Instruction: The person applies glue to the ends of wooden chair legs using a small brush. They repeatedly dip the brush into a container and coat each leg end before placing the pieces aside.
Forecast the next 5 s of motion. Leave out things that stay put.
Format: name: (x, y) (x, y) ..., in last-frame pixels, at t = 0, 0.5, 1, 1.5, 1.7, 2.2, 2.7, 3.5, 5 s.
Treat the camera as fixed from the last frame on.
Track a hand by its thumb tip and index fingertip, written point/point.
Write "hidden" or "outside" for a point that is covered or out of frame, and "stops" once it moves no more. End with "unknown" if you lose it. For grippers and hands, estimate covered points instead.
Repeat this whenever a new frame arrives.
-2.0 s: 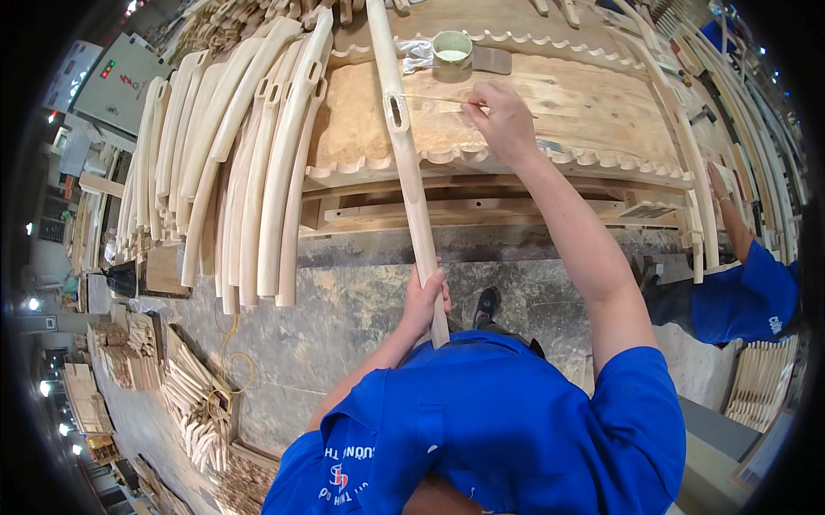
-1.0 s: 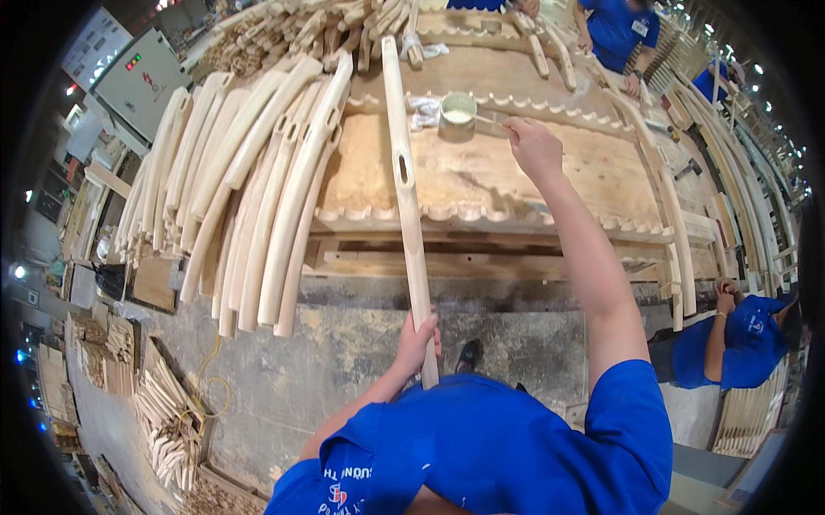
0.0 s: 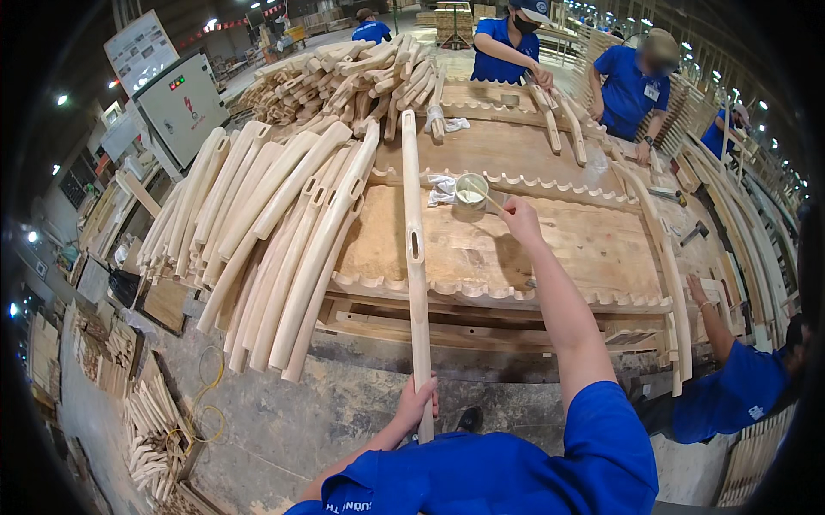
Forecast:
thin wooden glue stick: (491, 201) (501, 206) (453, 230) (449, 234) (453, 236) (454, 240) (456, 242) (453, 241) (450, 249)
right hand: (499, 210)/(504, 209) (504, 211)/(504, 215) (477, 232)/(480, 233) (468, 233)/(477, 234) (474, 235)/(481, 235) (477, 240)/(486, 240) (480, 243)/(487, 245) (475, 244)/(483, 245) (471, 254)/(478, 252)

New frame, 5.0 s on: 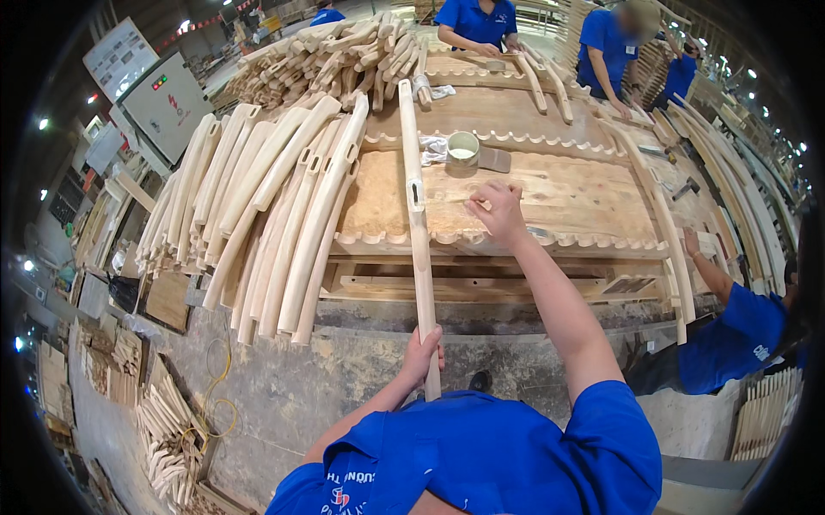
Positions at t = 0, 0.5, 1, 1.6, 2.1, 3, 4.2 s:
thin wooden glue stick: (447, 201) (451, 210) (591, 229) (732, 381) (723, 359) (586, 265) (560, 191)
long curved chair leg with middle slot: (418, 221) (415, 228) (487, 200) (668, 229) (662, 223) (658, 211) (658, 211)
short wooden piece with end slot: (290, 151) (290, 151) (290, 151) (290, 151) (290, 151) (281, 166) (334, 181)
left hand: (438, 328)/(437, 327) (438, 327)/(434, 329) (478, 333)/(468, 324) (666, 278)/(655, 277) (661, 256)/(658, 271) (277, 235)/(264, 219) (280, 270)/(272, 244)
right hand: (468, 204)/(475, 201) (470, 212)/(479, 211) (595, 261)/(588, 260) (719, 398)/(716, 395) (712, 379)/(709, 376) (594, 297)/(587, 294) (577, 211)/(568, 210)

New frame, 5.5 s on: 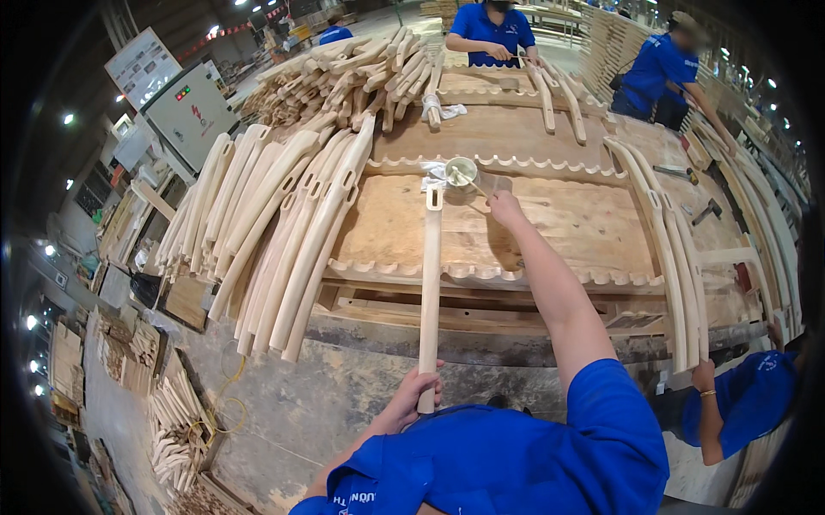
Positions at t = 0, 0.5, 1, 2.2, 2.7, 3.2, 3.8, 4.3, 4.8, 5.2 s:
thin wooden glue stick: (476, 187) (468, 190) (475, 184) (454, 188) (453, 188) (457, 189) (454, 200) (456, 200) (454, 206) (454, 195)
right hand: (485, 199)/(488, 200) (479, 202)/(482, 200) (485, 192)/(487, 190) (472, 192)/(479, 192) (470, 189)/(477, 189) (475, 192)/(483, 193) (472, 202)/(479, 202) (471, 202)/(479, 202) (473, 207)/(482, 207) (471, 195)/(477, 196)

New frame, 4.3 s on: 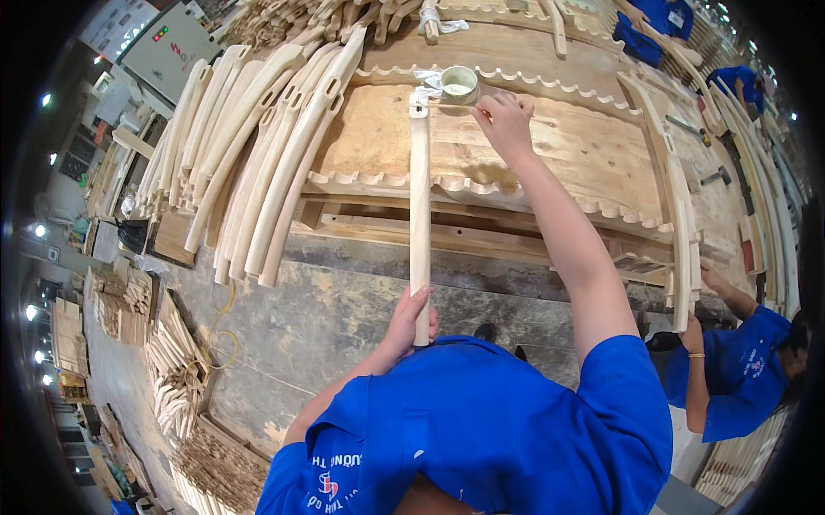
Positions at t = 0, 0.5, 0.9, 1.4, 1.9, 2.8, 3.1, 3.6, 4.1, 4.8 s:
thin wooden glue stick: (455, 107) (453, 113) (453, 102) (449, 95) (451, 94) (428, 82) (414, 92) (417, 85) (420, 77) (623, 246)
short wooden piece with end slot: (420, 216) (418, 216) (415, 217) (417, 214) (418, 213) (392, 220) (368, 228) (354, 226) (375, 233) (680, 209)
left hand: (424, 288)/(431, 291) (425, 287)/(432, 290) (424, 287)/(433, 290) (425, 287)/(433, 290) (425, 287)/(431, 290) (431, 290)/(434, 283) (431, 291)/(427, 268) (429, 291)/(424, 262) (408, 284)/(418, 271) (630, 257)/(622, 251)
right hand: (472, 110)/(481, 111) (474, 115)/(484, 116) (473, 102)/(480, 104) (468, 96)/(477, 96) (472, 98)/(478, 96) (456, 76)/(456, 73) (437, 79)/(441, 86) (438, 83)/(438, 86) (436, 79)/(436, 82) (679, 319)/(674, 314)

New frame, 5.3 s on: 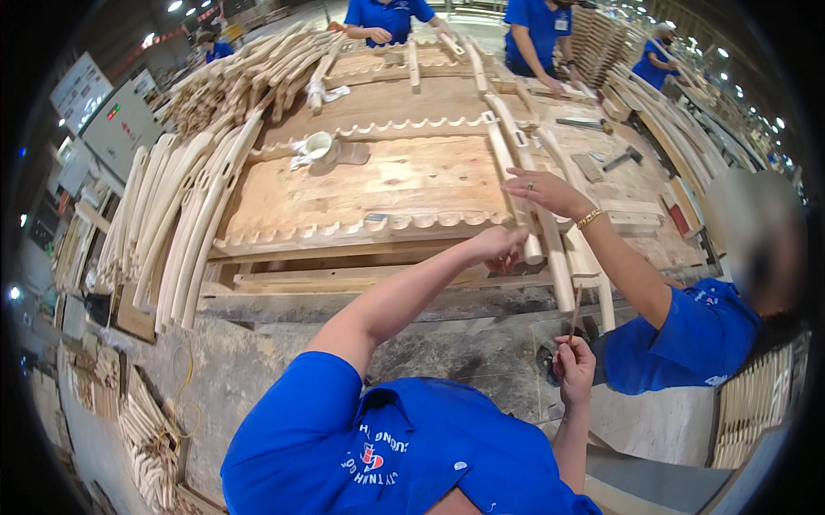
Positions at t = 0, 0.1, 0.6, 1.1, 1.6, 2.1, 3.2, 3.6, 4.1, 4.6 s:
thin wooden glue stick: (575, 315) (556, 303) (434, 256) (427, 279) (329, 150) (316, 156) (341, 166) (337, 162) (335, 152) (326, 153)
short wooden piece with end slot: (512, 187) (508, 158) (508, 158) (508, 158) hidden hidden hidden hidden hidden hidden
short wooden piece with end slot: (168, 191) (168, 191) (168, 191) (168, 191) (168, 191) (188, 160) (182, 191) (283, 248) (299, 267) (300, 263)
left hand: (524, 234)/(517, 255) (503, 246)/(492, 255) (366, 159)/(375, 148) (353, 127)/(348, 119) (325, 134)/(322, 118) (210, 162)/(208, 141) (185, 218)/(189, 225) (300, 287)/(298, 288) (320, 305)/(320, 304) (314, 302)/(311, 299)
right hand: (563, 344)/(558, 343) (547, 331)/(541, 331) (427, 289)/(421, 288) (418, 305)/(413, 305) (350, 146)/(353, 147) (323, 143)/(326, 142) (347, 173)/(352, 178) (348, 165)/(352, 168) (348, 152)/(351, 148) (339, 156)/(344, 156)

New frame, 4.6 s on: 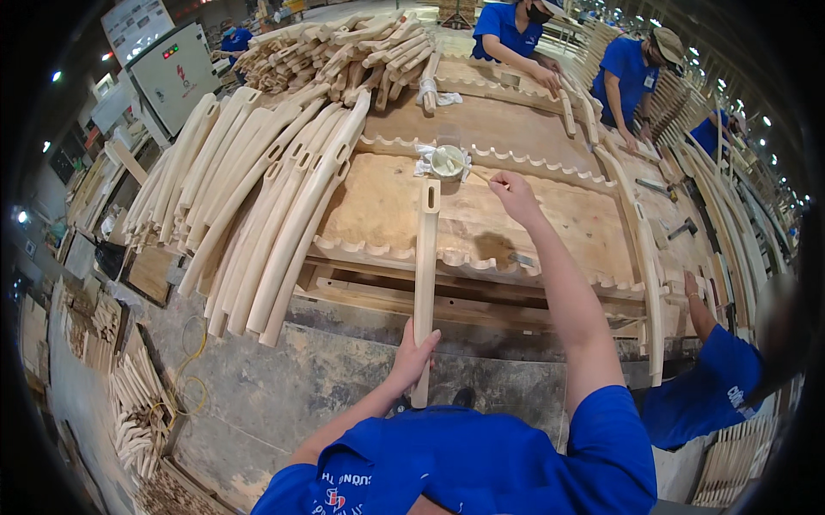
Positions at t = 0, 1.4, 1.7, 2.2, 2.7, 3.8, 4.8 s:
thin wooden glue stick: (474, 173) (464, 202) (465, 186) (470, 194) (463, 198) (464, 212) (466, 201)
right hand: (491, 181)/(492, 181) (488, 207)/(493, 208) (488, 194)/(495, 196) (494, 204)/(500, 206) (487, 205)/(493, 206) (487, 215)/(492, 217) (488, 211)/(496, 212)

